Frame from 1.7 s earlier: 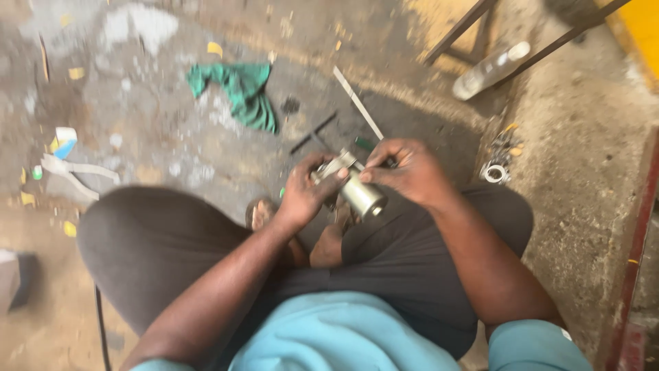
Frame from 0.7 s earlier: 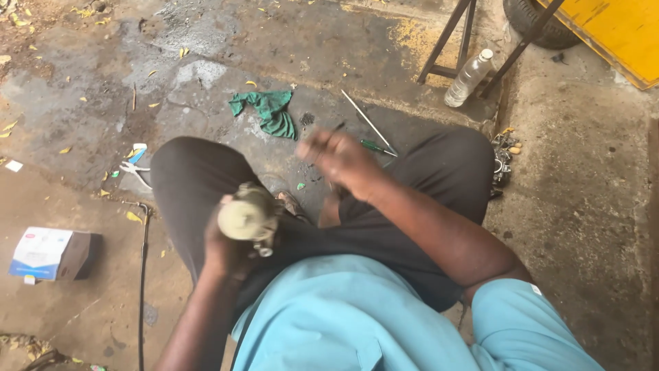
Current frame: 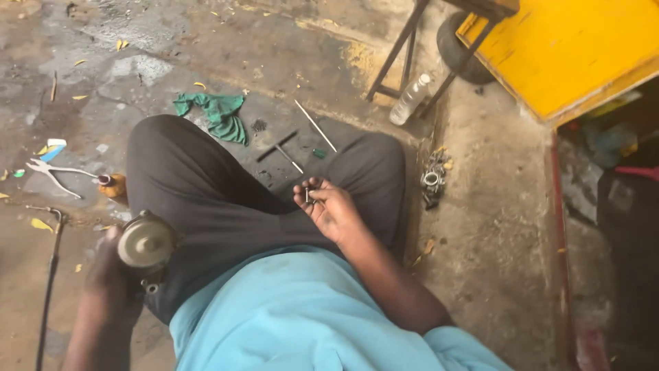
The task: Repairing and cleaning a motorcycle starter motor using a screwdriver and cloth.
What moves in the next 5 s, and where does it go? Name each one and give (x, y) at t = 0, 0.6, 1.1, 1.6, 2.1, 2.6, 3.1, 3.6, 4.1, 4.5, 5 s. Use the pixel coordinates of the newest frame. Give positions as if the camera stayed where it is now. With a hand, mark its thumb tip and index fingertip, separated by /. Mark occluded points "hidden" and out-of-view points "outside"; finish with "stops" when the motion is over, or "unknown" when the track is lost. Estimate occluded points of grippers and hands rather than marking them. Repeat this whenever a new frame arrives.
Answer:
metal starter motor: (147, 247) (188, 230) (195, 233) (213, 248) (212, 248) (200, 236) (202, 243) (200, 231) (197, 222) stops
thin metal bolt: (307, 194) (292, 200) (247, 209) (215, 216) (212, 234) (205, 227) (196, 228) (214, 223) (201, 234) (203, 236) hidden
left hand: (107, 228)/(145, 219) (194, 228)/(169, 211) (197, 241)/(173, 223) (215, 251)/(199, 234) (212, 248)/(198, 238) (197, 221)/(189, 238) (199, 222)/(191, 242) (184, 217)/(189, 231) (173, 209)/(188, 228) stops
right hand: (310, 195)/(310, 185) (288, 182)/(284, 183) (238, 192)/(237, 192) (221, 210)/(221, 209) (217, 237)/(222, 233) (209, 234)/(209, 227) (200, 231)/(199, 223) (221, 226)/(221, 218) (209, 242)/(206, 236) (210, 239)/(212, 234) (216, 245)/(217, 228)

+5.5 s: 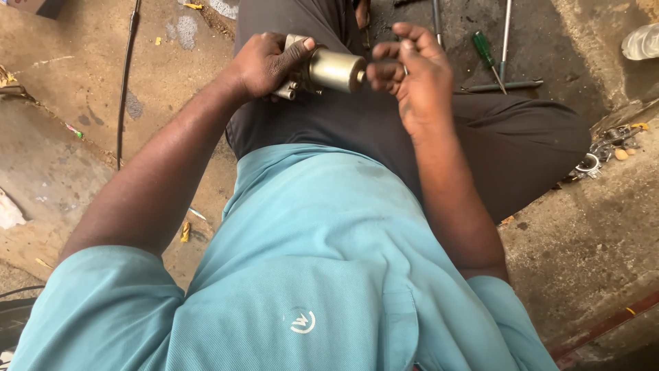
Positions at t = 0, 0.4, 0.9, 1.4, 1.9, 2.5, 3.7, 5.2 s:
metal starter motor: (322, 69) (323, 71) (322, 73) (326, 67) (308, 84) (306, 95) (283, 98) (300, 108)
thin metal bolt: (405, 70) (417, 32) (354, 37) (353, 37) (336, 43) hidden (288, 87) hidden
left hand: (313, 43)/(298, 65) (314, 47)/(298, 68) (315, 49)/(300, 70) (323, 44)/(308, 67) (304, 66)/(286, 88) (304, 76)/(289, 95) (284, 76)/(273, 98) (291, 93)/(282, 95)
right hand: (409, 48)/(402, 31) (421, 34)/(416, 16) (368, 30)/(362, 10) (354, 42)/(353, 15) (339, 48)/(331, 25) (321, 76)/(319, 61) (293, 92)/(293, 86) (455, 67)/(461, 60)

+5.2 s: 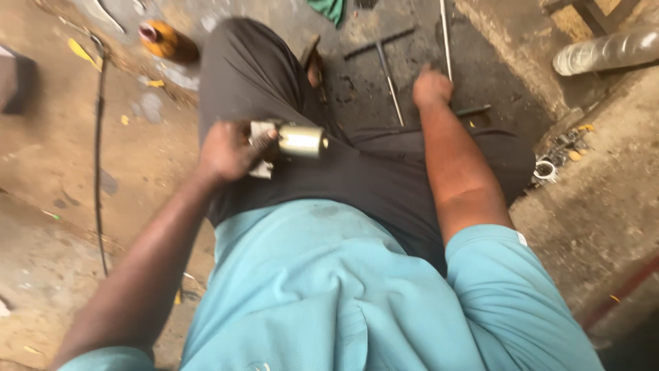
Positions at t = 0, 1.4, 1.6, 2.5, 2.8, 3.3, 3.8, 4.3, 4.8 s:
metal starter motor: (287, 142) (249, 120) (251, 120) (247, 118) (248, 118) (248, 119) (247, 120) (250, 117) (254, 121)
green-handled screwdriver: hidden (314, 101) (316, 100) (311, 102) (312, 102) (310, 106) (310, 111) (315, 112) (333, 105)
left hand: (276, 131)/(267, 133) (241, 96)/(230, 123) (241, 96)/(228, 123) (238, 95)/(227, 120) (239, 96)/(229, 120) (236, 95)/(227, 117) (235, 95)/(225, 121) (239, 97)/(227, 105) (235, 120)/(230, 104)
right hand: (423, 76)/(427, 69) (350, 92)/(362, 81) (350, 92)/(362, 81) (345, 92)/(357, 86) (343, 96)/(355, 89) (340, 97)/(349, 91) (340, 113)/(348, 108) (341, 116)/(350, 98) (348, 110)/(354, 91)

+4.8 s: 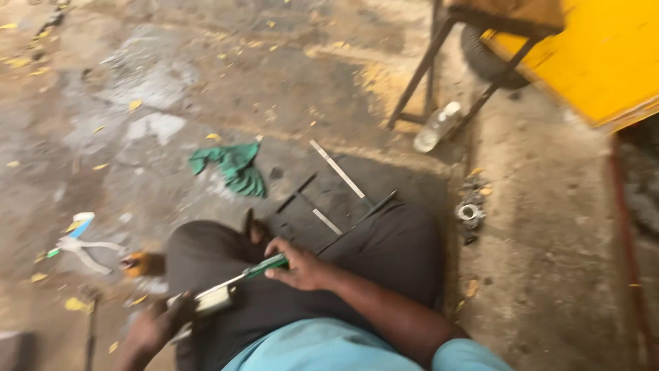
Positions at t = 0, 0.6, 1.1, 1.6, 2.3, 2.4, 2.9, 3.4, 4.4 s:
metal starter motor: (206, 303) (200, 307) (189, 314) (209, 296) stops
green-handled screwdriver: (250, 272) (251, 275) (245, 285) (260, 275) (252, 279) (252, 279) (245, 277) stops
left hand: (188, 307)/(184, 294) (186, 300)/(185, 302) (178, 328)/(183, 300) (194, 298)/(184, 300) (198, 284)/(186, 299) (197, 295)/(187, 290) (189, 281)/(169, 295) (192, 283)/(176, 297) (191, 281)/(176, 295)
right hand: (266, 272)/(272, 256) (272, 270)/(274, 254) (261, 280)/(268, 268) (274, 277)/(279, 266) stops

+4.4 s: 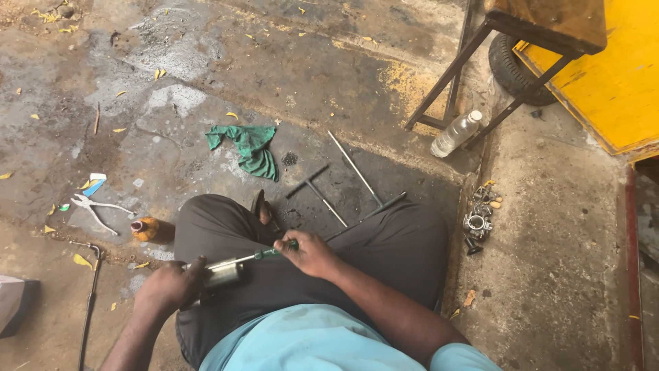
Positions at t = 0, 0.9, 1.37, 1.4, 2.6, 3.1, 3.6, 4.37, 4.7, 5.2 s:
metal starter motor: (216, 275) (216, 274) (214, 276) (214, 276) (220, 270) (219, 238) (221, 254) (227, 258) stops
green-handled screwdriver: (258, 255) (260, 254) (255, 253) (256, 253) (254, 275) (269, 257) (279, 247) (266, 255) stops
left hand: (203, 261)/(188, 277) (203, 259)/(187, 282) (202, 258)/(190, 290) (202, 258)/(190, 290) (211, 260)/(194, 270) (218, 251)/(190, 238) (214, 261)/(201, 230) (213, 255)/(219, 238) stops
right hand: (276, 250)/(285, 246) (277, 251)/(284, 247) (272, 255)/(278, 243) (273, 252)/(281, 245) (267, 276)/(255, 271) (282, 263)/(274, 252) (288, 257)/(282, 245) (274, 263)/(268, 250) (272, 266)/(267, 252) (269, 260)/(277, 254)

